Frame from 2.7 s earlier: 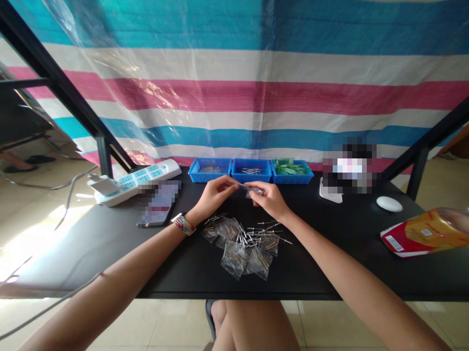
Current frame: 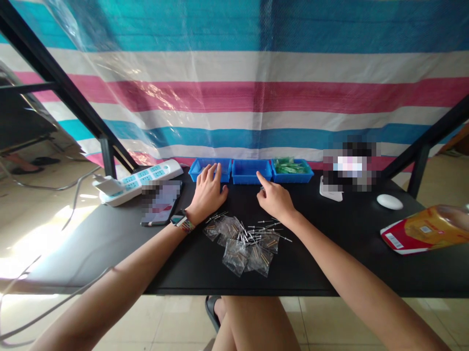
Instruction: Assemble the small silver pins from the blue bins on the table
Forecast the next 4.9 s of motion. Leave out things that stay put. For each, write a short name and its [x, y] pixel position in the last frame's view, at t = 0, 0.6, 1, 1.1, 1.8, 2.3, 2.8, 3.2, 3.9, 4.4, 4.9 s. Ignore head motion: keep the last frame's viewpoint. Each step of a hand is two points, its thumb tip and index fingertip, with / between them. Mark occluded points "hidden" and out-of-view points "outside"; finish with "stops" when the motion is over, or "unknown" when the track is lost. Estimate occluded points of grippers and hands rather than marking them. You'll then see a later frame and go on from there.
small clear bag of metal parts: hidden hidden hidden hidden [248, 188] [246, 188] [215, 170] [219, 171] [214, 169] stops
small silver pin: hidden hidden hidden hidden hidden hidden hidden [257, 209] [245, 189] stops
left hand: [226, 186]/[226, 164] [228, 193]/[222, 167] [228, 192]/[223, 168] [228, 192]/[223, 167] [244, 191]/[244, 192] [242, 190]/[247, 184] [214, 165]/[213, 163] [222, 173]/[223, 168] [241, 189]/[240, 191] [242, 189]/[239, 194] [241, 188]/[238, 197]
right hand: [263, 192]/[257, 171] [270, 190]/[272, 166] [272, 194]/[280, 170] [273, 193]/[279, 170] [253, 185]/[249, 182] [248, 186]/[249, 192] [258, 226]/[257, 221] [255, 212]/[253, 210] [245, 190]/[250, 189] [247, 188]/[250, 190] [247, 190]/[254, 190]

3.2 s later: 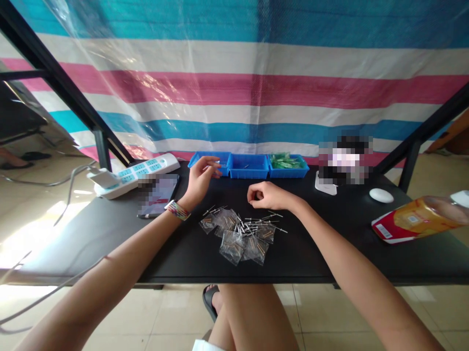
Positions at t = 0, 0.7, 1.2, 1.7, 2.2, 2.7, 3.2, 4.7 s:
small silver pin: [253, 202] [241, 182] [242, 182] [242, 182] [245, 167] [245, 167] [245, 167] hidden
left hand: [218, 167]/[220, 162] [237, 182]/[236, 185] [238, 182]/[235, 188] [237, 181]/[234, 191] [236, 182]/[234, 192] [238, 189]/[245, 179] [236, 188]/[243, 178] [221, 178]/[225, 164]
right hand: [251, 206]/[249, 204] [241, 183]/[246, 183] [243, 181]/[246, 184] [243, 184]/[250, 184] [259, 174]/[255, 173] [261, 180]/[255, 176] [260, 181]/[254, 177] [274, 198]/[274, 197]

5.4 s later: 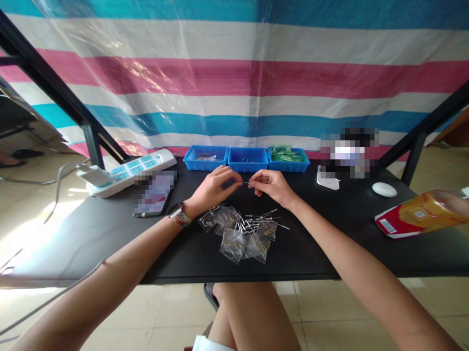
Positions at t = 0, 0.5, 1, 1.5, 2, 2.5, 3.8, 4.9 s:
small silver pin: [245, 182] [246, 180] [247, 179] [251, 163] [248, 160] hidden hidden hidden
small silver pin: hidden hidden hidden hidden hidden [261, 199] [242, 184] [244, 184]
left hand: [242, 184]/[242, 183] [241, 182]/[240, 184] [240, 181]/[237, 186] [235, 176]/[237, 169] [236, 185]/[240, 186] [233, 182]/[237, 183] [242, 181]/[236, 190] [241, 184]/[238, 190]
right hand: [248, 183]/[251, 183] [249, 178]/[252, 182] [250, 182]/[255, 180] [257, 171]/[258, 167] [264, 200]/[264, 197] [268, 201]/[267, 200] [243, 189]/[246, 186] [251, 183]/[250, 183]

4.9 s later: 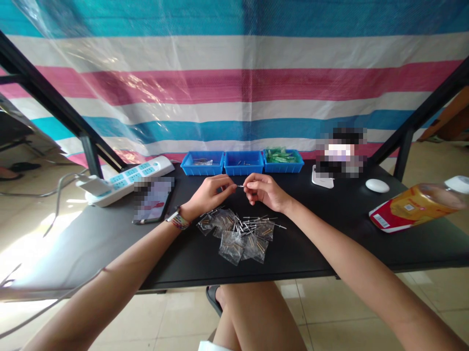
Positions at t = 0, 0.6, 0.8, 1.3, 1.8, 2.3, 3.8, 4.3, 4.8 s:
small silver pin: [240, 186] [242, 164] hidden hidden hidden hidden hidden hidden hidden
small silver pin: hidden hidden hidden [240, 215] [250, 202] [243, 191] [240, 182] stops
right hand: [246, 185]/[246, 185] [254, 166]/[249, 160] [250, 201]/[249, 202] [246, 215]/[242, 218] [252, 203]/[248, 204] [246, 187]/[244, 185] [242, 184]/[246, 182] stops

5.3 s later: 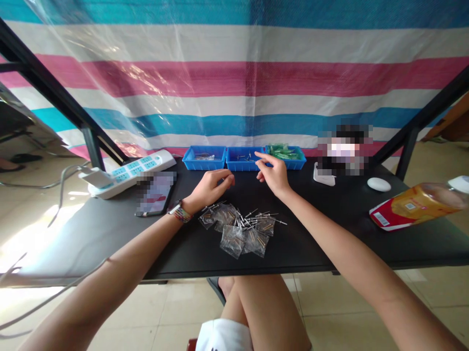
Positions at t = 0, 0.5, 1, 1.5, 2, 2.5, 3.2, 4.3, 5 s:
small silver pin: hidden hidden hidden [241, 192] [245, 190] [252, 176] [240, 176] stops
left hand: [234, 176]/[232, 187] [227, 170]/[228, 180] [222, 165]/[223, 174] [225, 167]/[226, 177] [228, 169]/[228, 179] [227, 169]/[228, 179] [239, 180]/[236, 180] [238, 178]/[234, 179] [234, 172]/[233, 182]
right hand: [257, 161]/[254, 158] [219, 205]/[211, 208] [214, 203]/[212, 206] [248, 195]/[242, 196] [252, 190]/[244, 193] [257, 178]/[249, 177] [245, 182]/[237, 170] [245, 172]/[247, 179] [245, 173]/[250, 174]

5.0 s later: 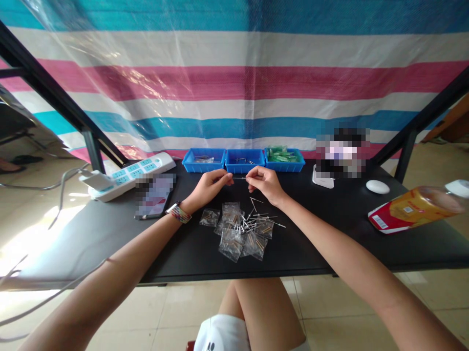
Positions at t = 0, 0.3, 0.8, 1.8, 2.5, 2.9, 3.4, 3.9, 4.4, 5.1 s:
small silver pin: [240, 177] [249, 161] [247, 162] hidden hidden hidden hidden hidden hidden hidden
small silver pin: [257, 200] [257, 200] [254, 199] [246, 183] [239, 178] [238, 179] [239, 179] [240, 180] [245, 162] hidden
small silver pin: [254, 205] [254, 205] [254, 205] [254, 205] [254, 205] [254, 205] [254, 205] [254, 205] [254, 205] [243, 186]
right hand: [244, 176]/[249, 177] [253, 163]/[251, 163] [254, 200]/[253, 197] [248, 182]/[251, 180] [243, 179]/[247, 177] [241, 179]/[245, 182] [241, 177]/[245, 181] [240, 180]/[246, 180] [249, 175]/[248, 175] [246, 181]/[245, 181]

